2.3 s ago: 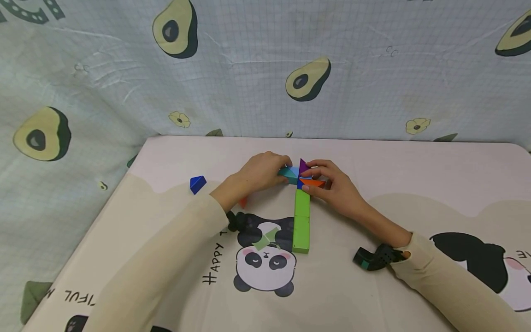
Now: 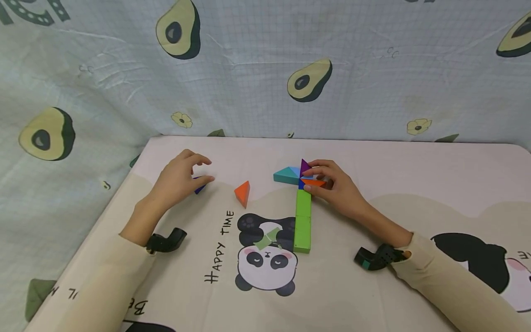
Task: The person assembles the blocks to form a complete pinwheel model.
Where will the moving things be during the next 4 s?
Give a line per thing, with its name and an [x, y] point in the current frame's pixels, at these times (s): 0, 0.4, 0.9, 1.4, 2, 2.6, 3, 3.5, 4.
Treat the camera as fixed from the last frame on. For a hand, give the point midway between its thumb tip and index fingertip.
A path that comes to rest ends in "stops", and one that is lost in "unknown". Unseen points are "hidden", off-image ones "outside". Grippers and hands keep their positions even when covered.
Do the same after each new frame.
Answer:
small dark blue triangular block: [199, 187] [200, 183] [200, 182] [204, 175] [247, 169] [283, 186] [287, 188] stops
left hand: [208, 171] [197, 180] [197, 184] [201, 177] [245, 171] [281, 186] [284, 188] stops

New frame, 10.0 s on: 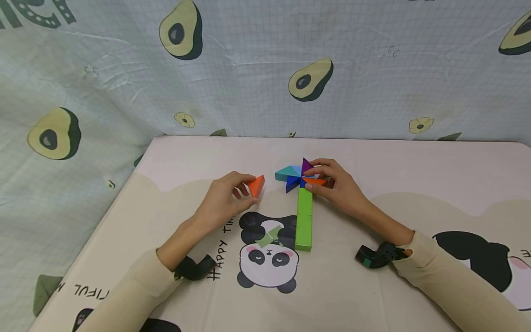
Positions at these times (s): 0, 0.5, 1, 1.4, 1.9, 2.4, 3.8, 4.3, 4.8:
orange triangular block: [256, 186] [278, 194] [286, 200] [287, 197] [291, 193] [294, 191] [293, 189] [293, 188] hidden
left hand: [253, 191] [274, 198] [282, 205] [284, 202] [287, 195] [288, 190] stops

